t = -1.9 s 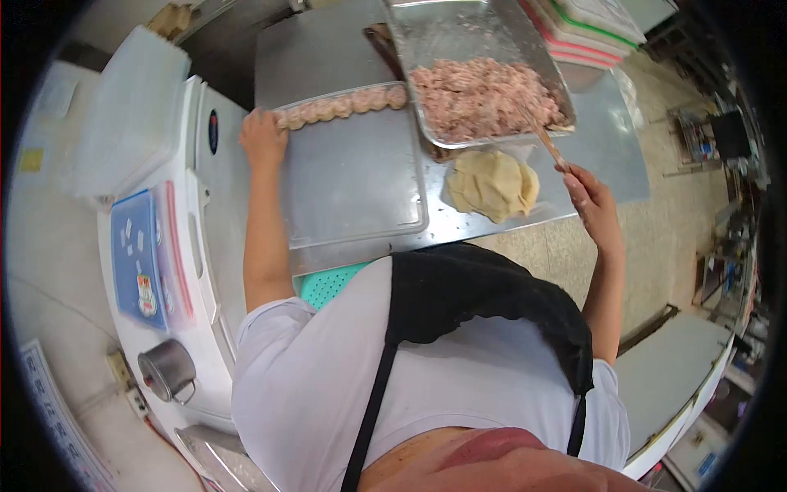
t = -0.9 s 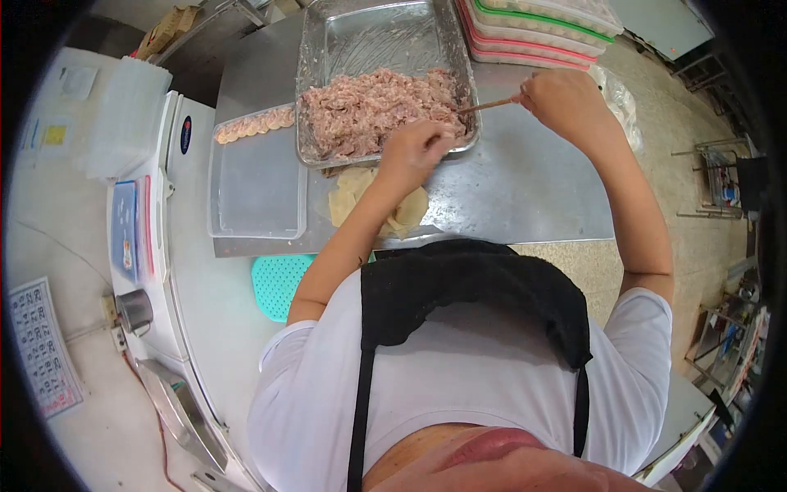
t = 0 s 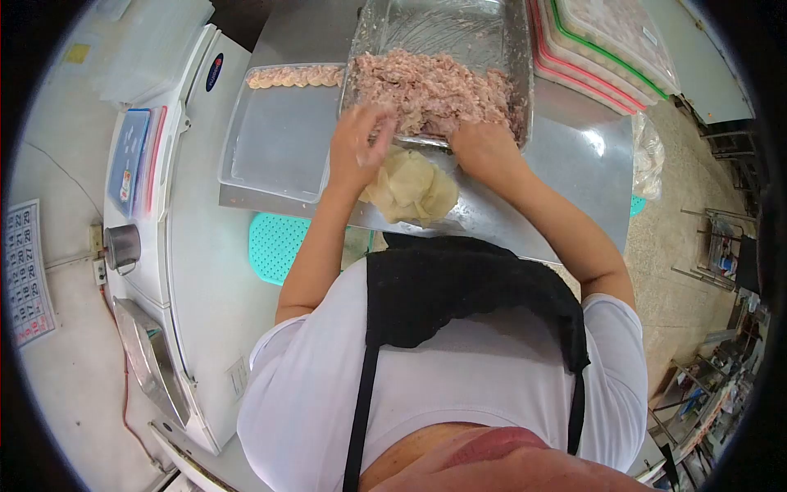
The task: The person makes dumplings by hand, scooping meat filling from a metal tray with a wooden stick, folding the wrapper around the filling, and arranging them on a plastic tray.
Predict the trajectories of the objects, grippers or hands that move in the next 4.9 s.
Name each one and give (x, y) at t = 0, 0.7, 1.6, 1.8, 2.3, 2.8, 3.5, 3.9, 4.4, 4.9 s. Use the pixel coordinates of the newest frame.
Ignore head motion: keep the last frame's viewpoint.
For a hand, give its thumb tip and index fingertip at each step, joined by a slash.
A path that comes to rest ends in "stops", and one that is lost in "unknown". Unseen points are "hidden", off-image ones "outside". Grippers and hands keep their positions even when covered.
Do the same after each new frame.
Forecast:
wooden stick: hidden (427, 123) (412, 89) (411, 71) (437, 100) (480, 80) (457, 108) (478, 101) (357, 111) (417, 131)
dumpling (round wrapper with meat filling): hidden (375, 153) (337, 90) (375, 70) (373, 94) (401, 67) (404, 98) (403, 103) (326, 109) (290, 101)
left hand: (392, 125)/(391, 109) (361, 153)/(366, 147) (299, 96)/(319, 81) (307, 61)/(363, 40) (315, 73)/(372, 58) (428, 77)/(406, 40) (432, 112)/(421, 93) (424, 126)/(416, 82) (329, 133)/(326, 97) (285, 116)/(281, 95)
right hand: (464, 140)/(465, 141) (449, 119)/(458, 121) (426, 89)/(433, 117) (421, 79)/(418, 87) (467, 114)/(468, 97) (515, 92)/(507, 96) (503, 117)/(496, 101) (518, 131)/(513, 118) (407, 131)/(413, 113) (438, 175)/(440, 166)

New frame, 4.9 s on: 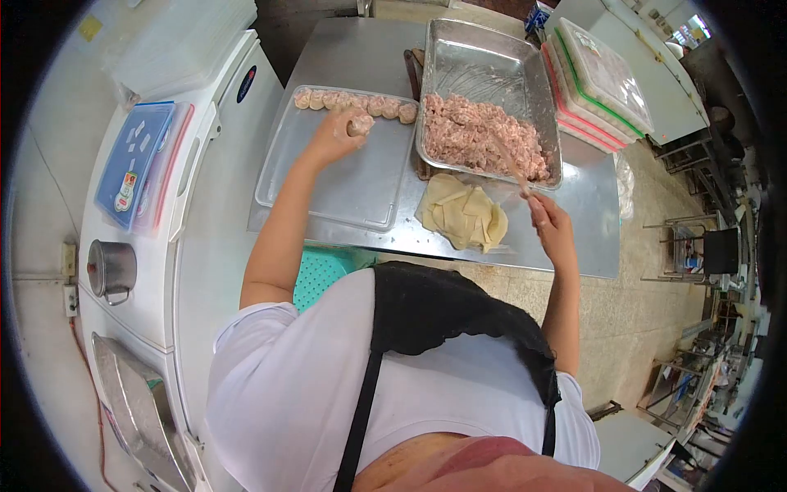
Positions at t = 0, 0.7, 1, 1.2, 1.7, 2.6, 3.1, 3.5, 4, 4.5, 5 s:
wooden stick: (512, 165) (542, 183) (524, 162) hidden hidden (481, 163) (518, 151) (526, 139) (553, 145) (536, 143) (542, 145)
dumpling (round wrapper with meat filling): (360, 124) (402, 123) stops
dumpling (round wrapper with meat filling): hidden hidden hidden hidden (459, 187) (391, 153) (474, 137) (490, 126) (530, 130) (503, 135) (493, 136)
left hand: (366, 136)/(362, 115) (407, 134)/(403, 104) (410, 181)/(415, 168) (424, 170)/(424, 156) (454, 178)/(450, 178) (385, 140)/(387, 131) (445, 103)/(474, 102) (469, 96)/(489, 99) (556, 153)/(550, 129) (523, 148)/(508, 134) (520, 158)/(507, 135)
right hand: (533, 199)/(526, 193) (568, 198)/(563, 210) (543, 164)/(546, 165) (535, 176)/(534, 177) (547, 155)/(548, 157) (494, 161)/(496, 165) (540, 162)/(539, 158) (562, 158)/(559, 152) (580, 158)/(568, 153) (562, 154)/(555, 145) (578, 165)/(574, 152)

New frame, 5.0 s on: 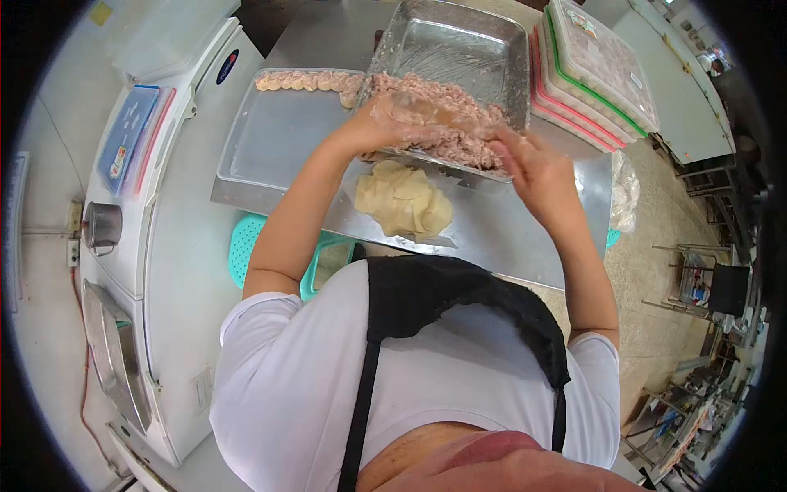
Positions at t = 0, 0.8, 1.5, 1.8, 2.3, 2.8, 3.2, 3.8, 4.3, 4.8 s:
wooden stick: (453, 119) (447, 174) (474, 130) (473, 140) (472, 156) (435, 151) (417, 146) (455, 125) (495, 105) (476, 127)
dumpling (round wrapper with meat filling): (406, 113) (308, 110) (328, 99) (337, 95) stops
dumpling (round wrapper with meat filling): hidden hidden hidden hidden hidden hidden hidden (433, 170) (428, 100) (427, 118)
left hand: (431, 137)/(426, 112) (309, 113)/(307, 93) (352, 115)/(353, 93) (423, 185)/(423, 174) (389, 150)/(395, 157) (445, 186)/(441, 180) (436, 186)/(436, 184) (426, 148)/(438, 142) (423, 79)/(442, 79) (402, 85)/(416, 88)
right hand: (502, 144)/(503, 130) (453, 199)/(452, 195) (510, 146)/(519, 153) (495, 159)/(498, 163) (493, 156)/(500, 161) (458, 153)/(468, 159) (436, 149)/(443, 149) (439, 126)/(438, 128) (501, 111)/(486, 122) (496, 133)/(494, 133)

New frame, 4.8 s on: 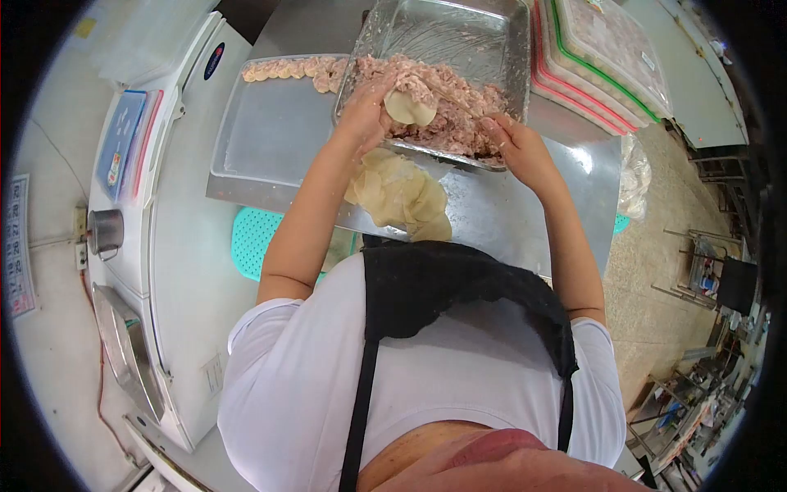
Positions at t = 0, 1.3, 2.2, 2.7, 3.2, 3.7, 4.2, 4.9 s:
wooden stick: (465, 113) hidden (395, 131) (433, 98) (472, 102) (466, 104) (497, 81) (457, 97)
dumpling (round wrapper with meat filling): (411, 106) (370, 116) (299, 91) (349, 84) (401, 82) (415, 92) (432, 66) (408, 93)
left hand: (381, 72)/(398, 74) (364, 111)/(373, 99) (295, 85)/(286, 76) (362, 73)/(364, 61) (404, 69)/(398, 62) (370, 58)/(407, 55) (415, 53)/(421, 41) (438, 105)/(421, 85)
right hand: (487, 121)/(485, 120) (446, 137)/(450, 139) (413, 136)/(420, 134) (447, 99)/(449, 127) (487, 102)/(480, 124) (511, 132)/(511, 124) (525, 111)/(516, 97) (507, 125)/(502, 107)

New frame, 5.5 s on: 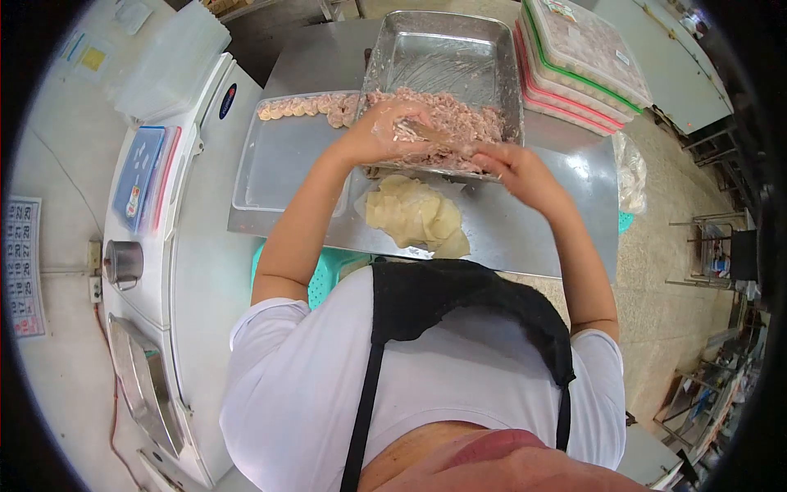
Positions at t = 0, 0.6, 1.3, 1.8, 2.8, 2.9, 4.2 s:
wooden stick: (438, 139) (312, 145) (481, 181) hidden hidden hidden (435, 123)
dumpling (round wrapper with meat filling): (408, 130) (299, 137) (323, 116) stops
dumpling (round wrapper with meat filling): hidden hidden hidden hidden (340, 158) (336, 162) (410, 148)
left hand: (429, 153)/(428, 115) (310, 154)/(309, 131) (328, 118)/(314, 89) (364, 147)/(360, 128) (322, 150)/(334, 140) (319, 150)/(332, 141) (412, 140)/(421, 126)
right hand: (484, 159)/(480, 147) (352, 164)/(358, 149) (484, 212)/(484, 213) (464, 156)/(469, 158) (444, 150)/(450, 149) (434, 155)/(440, 153) (424, 136)/(422, 136)

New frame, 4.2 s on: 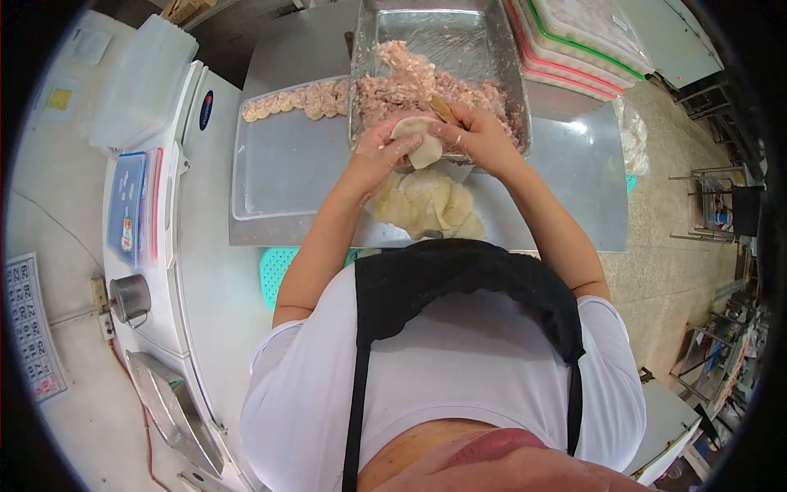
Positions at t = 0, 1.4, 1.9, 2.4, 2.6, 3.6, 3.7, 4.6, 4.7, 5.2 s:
wooden stick: (443, 111) (439, 126) (454, 104) (497, 100) (479, 118) (369, 135) (363, 119) (486, 138) (482, 153) hidden
dumpling (round wrapper with meat filling): (418, 140) (393, 115) (407, 96) (466, 92) (460, 118) (337, 134) (308, 146) (294, 113) (297, 111) (310, 110)
left hand: (420, 133)/(427, 115) (350, 89)/(389, 77) (365, 75)/(393, 72) (494, 117)/(495, 84) (476, 130)/(471, 110) (363, 149)/(354, 103) (340, 157)/(333, 116) (303, 111)/(285, 92) (306, 111)/(287, 88) (414, 173)/(410, 163)
right hand: (433, 126)/(428, 125) (470, 139)/(472, 128) (495, 123)/(487, 110) (547, 120)/(531, 110) (521, 125)/(507, 116) (429, 142)/(426, 124) (405, 141)/(407, 123) (501, 175)/(497, 174) (503, 163)/(506, 162) (498, 144)/(501, 144)

